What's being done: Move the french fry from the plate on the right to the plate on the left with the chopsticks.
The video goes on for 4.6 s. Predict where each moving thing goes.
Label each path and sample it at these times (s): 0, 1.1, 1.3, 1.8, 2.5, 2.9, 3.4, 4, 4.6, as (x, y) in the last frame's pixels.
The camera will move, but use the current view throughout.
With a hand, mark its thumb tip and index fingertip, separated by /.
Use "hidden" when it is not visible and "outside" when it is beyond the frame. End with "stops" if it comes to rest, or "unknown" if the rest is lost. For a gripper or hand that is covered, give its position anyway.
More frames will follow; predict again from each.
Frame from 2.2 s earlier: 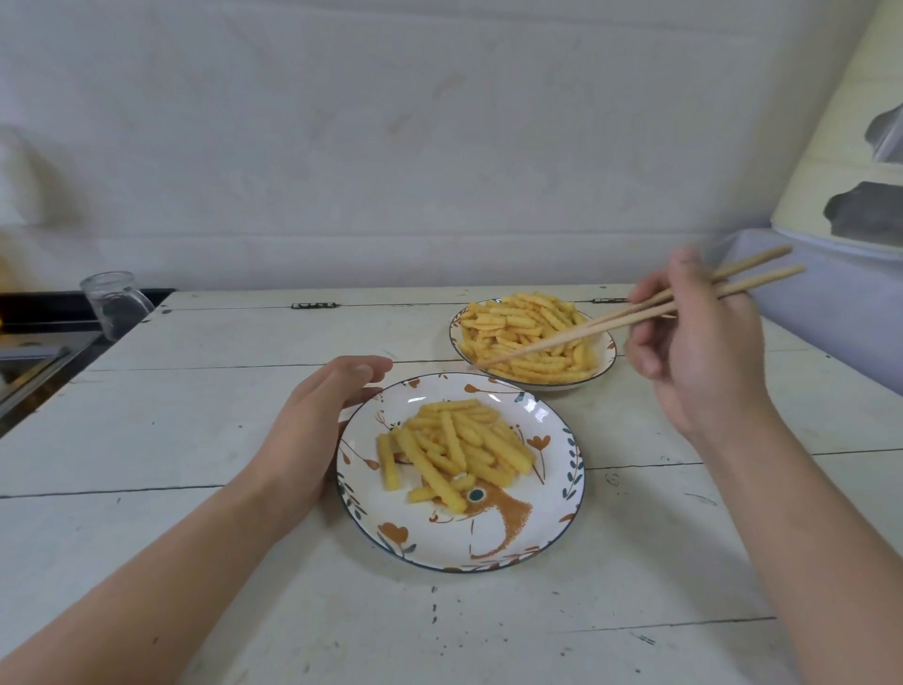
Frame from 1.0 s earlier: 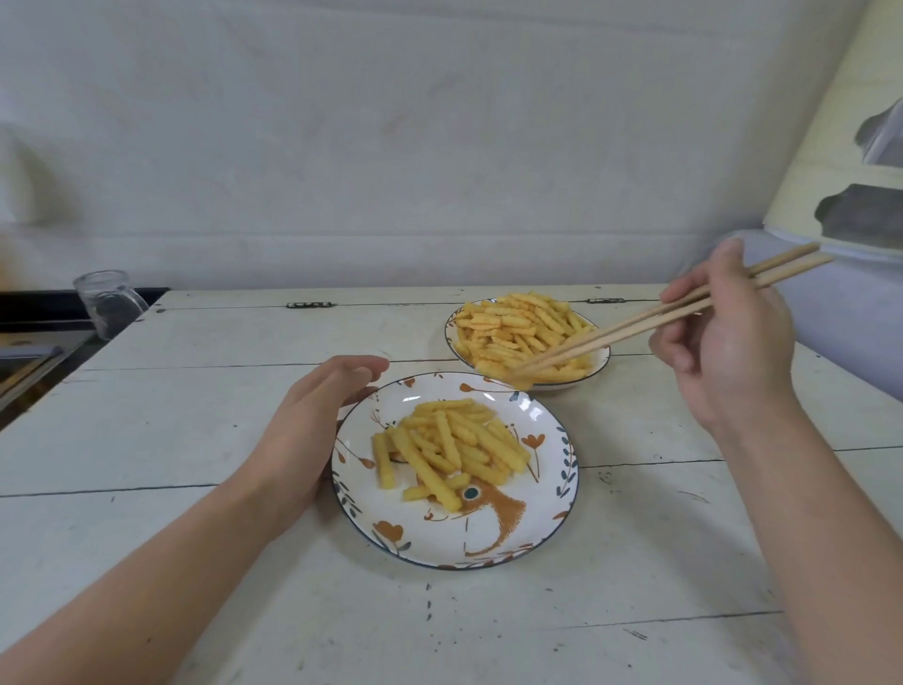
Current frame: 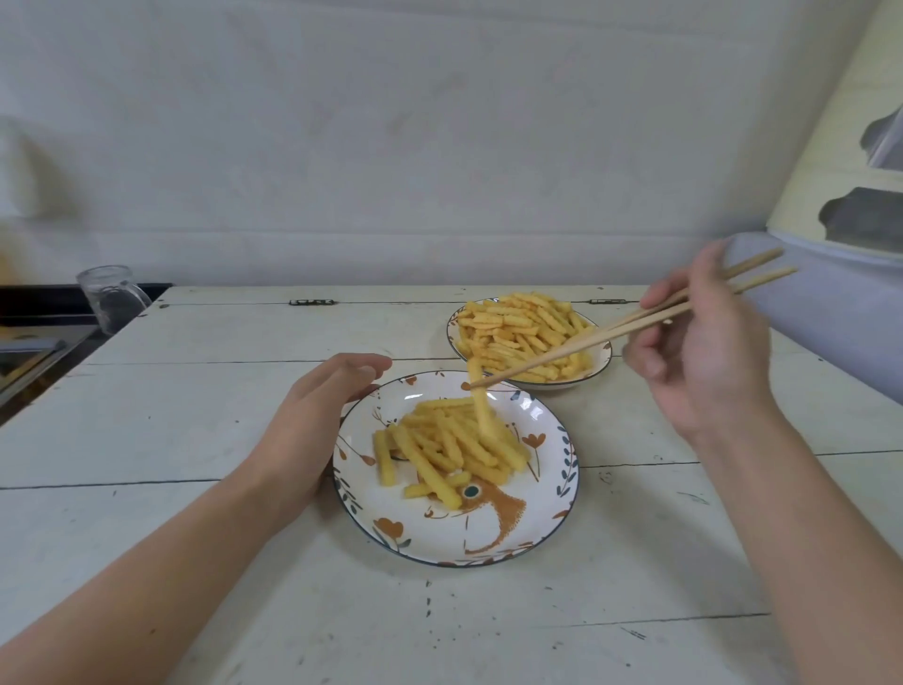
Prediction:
wooden chopsticks: (631, 323) (594, 328) (629, 313) (656, 313) (650, 322) (668, 310) (646, 313) (617, 313) (642, 304)
french fry: hidden (488, 343) (487, 338) (487, 407) stops
long french fry: hidden (519, 365) (519, 365) (519, 365) (519, 365) (517, 357) (445, 455) stops
french fry: hidden hidden hidden hidden hidden hidden hidden (507, 341) (410, 451)
right hand: (709, 244)/(658, 303) (599, 281)/(567, 320) (670, 259)/(612, 307) (714, 244)/(654, 302) (670, 268)/(633, 309) (738, 241)/(665, 298) (670, 262)/(631, 304) (640, 261)/(601, 310) (679, 256)/(637, 296)

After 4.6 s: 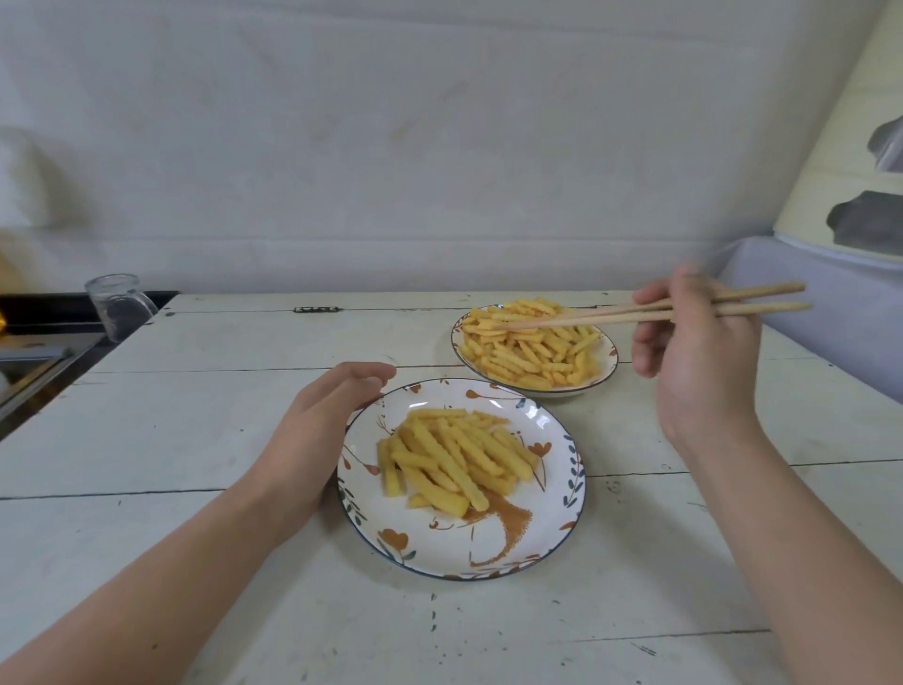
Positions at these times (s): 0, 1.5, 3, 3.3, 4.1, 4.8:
wooden chopsticks: (649, 312) (581, 322) (611, 327) (674, 311) (684, 312) (625, 318)
short french fry: (491, 326) (407, 478) stops
french fry: hidden hidden (523, 334) (519, 327) (425, 413) (425, 413)
right hand: (686, 263)/(644, 303) (596, 283)/(565, 313) (630, 279)/(596, 313) (733, 259)/(669, 301) (725, 253)/(682, 302) (675, 265)/(613, 312)

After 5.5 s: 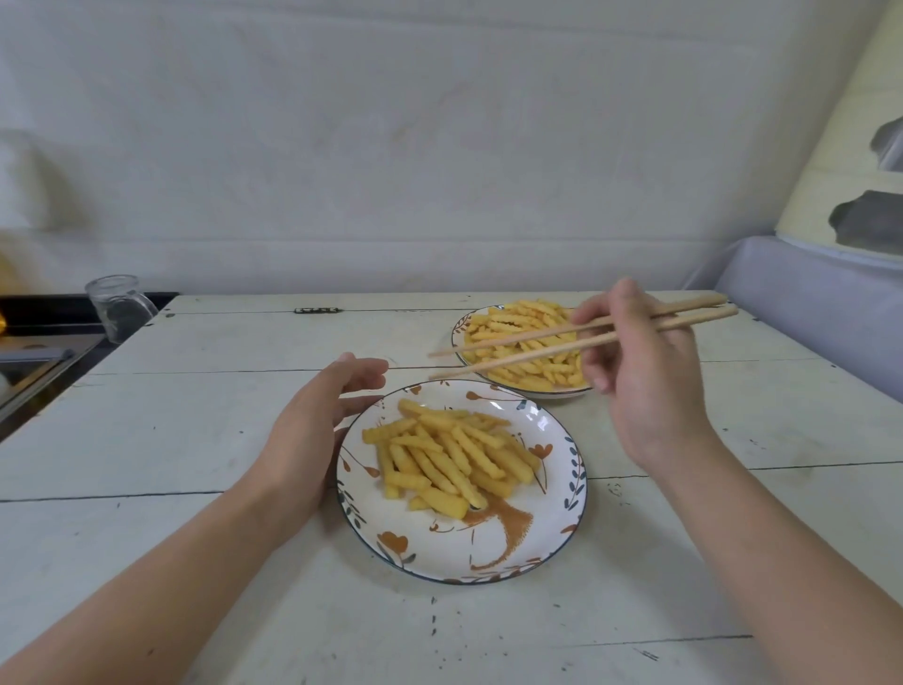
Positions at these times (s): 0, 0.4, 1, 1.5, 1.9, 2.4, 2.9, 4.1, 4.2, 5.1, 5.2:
wooden chopsticks: (586, 335) (584, 334) (597, 330) (567, 333) (576, 357) (627, 329) (625, 332) (584, 331) (579, 331) (665, 320) (644, 324)
short french fry: hidden hidden (468, 345) (468, 345) (427, 431) (389, 506) stops
french fry: hidden hidden hidden hidden hidden (505, 372) (507, 372) (403, 528) stops
french fry: hidden hidden hidden hidden hidden hidden hidden hidden (495, 341) (497, 419) (497, 419)
right hand: (620, 278)/(577, 324) (605, 289)/(572, 323) (628, 284)/(585, 321) (596, 293)/(556, 325) (639, 266)/(590, 331) (654, 276)/(614, 321) (666, 274)/(612, 325) (598, 291)/(569, 320) (589, 293)/(561, 324) (699, 269)/(652, 309) (668, 275)/(625, 317)

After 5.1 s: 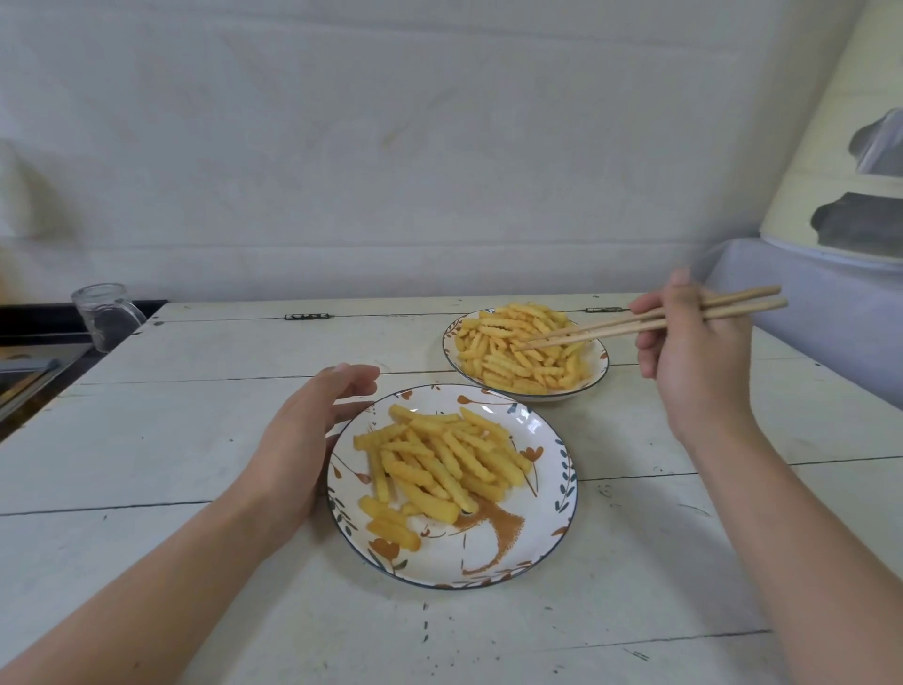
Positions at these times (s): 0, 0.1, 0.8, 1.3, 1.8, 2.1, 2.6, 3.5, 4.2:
wooden chopsticks: (650, 322) (630, 327) (655, 323) (649, 326) (609, 339) (621, 332) (662, 323) (630, 333) (653, 333)
french fry: hidden (513, 349) (508, 349) (470, 424) stops
french fry: hidden hidden hidden hidden (499, 368) (468, 373) (436, 409) stops
french fry: hidden hidden hidden hidden hidden hidden (528, 363) (479, 378) (481, 414)
right hand: (682, 272)/(638, 312) (652, 278)/(612, 320) (705, 265)/(643, 313) (678, 271)/(635, 315) (624, 288)/(591, 330) (680, 265)/(624, 318) (689, 263)/(645, 313) (683, 267)/(635, 321) (670, 277)/(634, 327)

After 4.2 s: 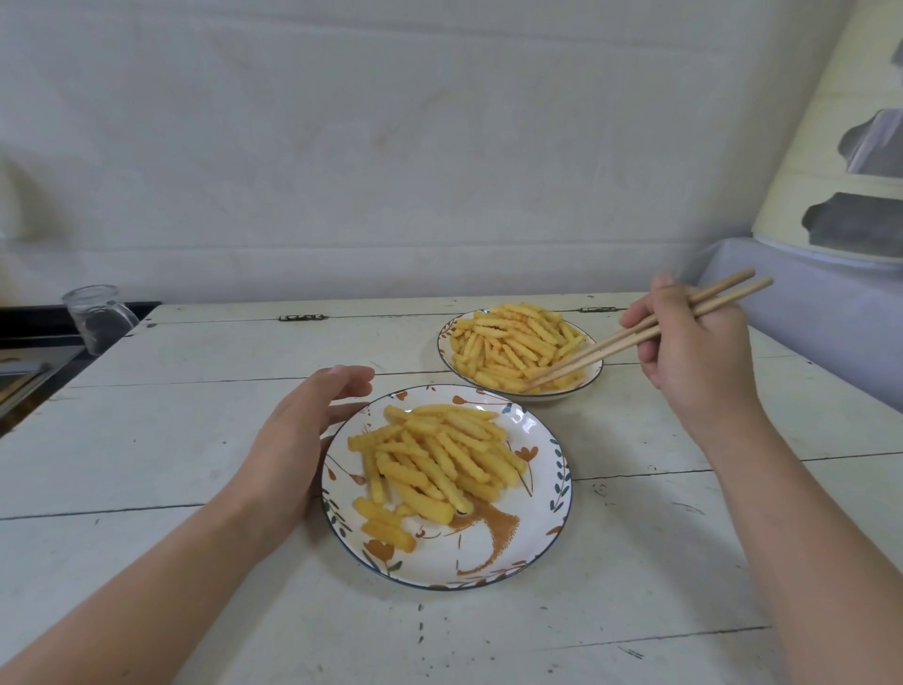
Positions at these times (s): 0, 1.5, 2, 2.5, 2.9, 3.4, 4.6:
wooden chopsticks: (646, 332) (604, 337) (626, 322) (582, 339) (579, 334) (604, 337) (556, 340)
french fry: (528, 384) (484, 416) (484, 416) (484, 416) (484, 416) (484, 416) hidden
long french fry: hidden hidden hidden (492, 375) (492, 375) (466, 378) (460, 438)
right hand: (662, 277)/(628, 326) (627, 284)/(588, 334) (658, 272)/(614, 313) (606, 287)/(570, 335) (612, 292)/(574, 330) (640, 295)/(629, 318) (576, 296)/(548, 337)

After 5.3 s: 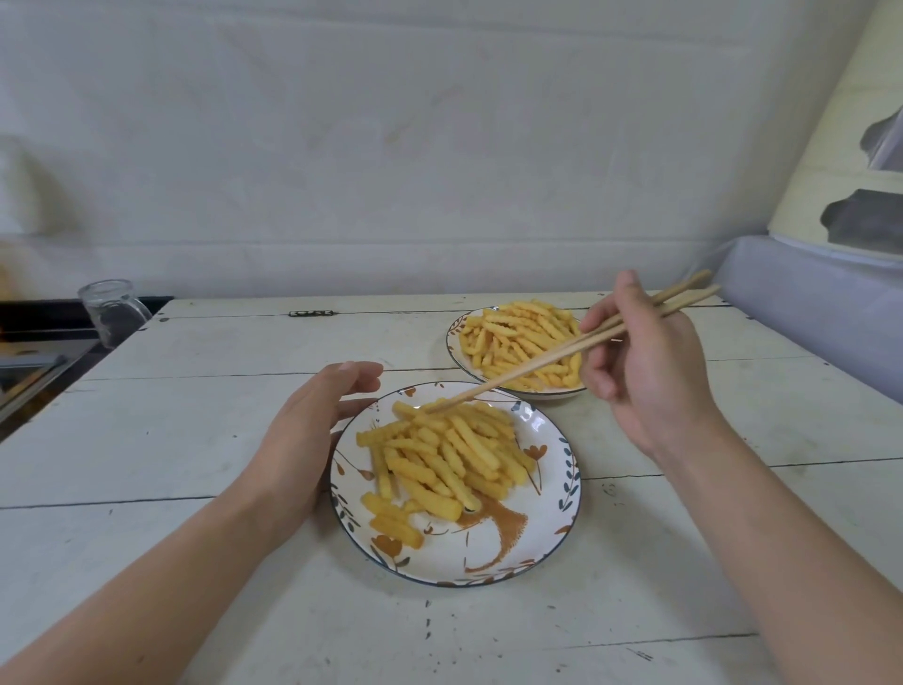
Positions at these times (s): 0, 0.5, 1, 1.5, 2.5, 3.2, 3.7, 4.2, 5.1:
wooden chopsticks: (570, 347) (561, 338) (594, 325) (635, 321) (614, 339) (635, 326) (619, 339) (633, 329) (651, 321)
french fry: hidden (469, 345) (460, 351) (434, 439) hidden hidden hidden hidden hidden
french fry: hidden hidden hidden hidden (507, 376) (436, 460) stops
long french fry: hidden hidden hidden hidden hidden (512, 379) (511, 382) (476, 376) (461, 447)
right hand: (625, 273)/(590, 330) (577, 301)/(549, 332) (652, 267)/(595, 315) (663, 275)/(627, 316) (637, 283)/(600, 335) (669, 266)/(635, 314) (641, 286)/(612, 333) (699, 258)/(652, 315) (677, 267)/(628, 309)

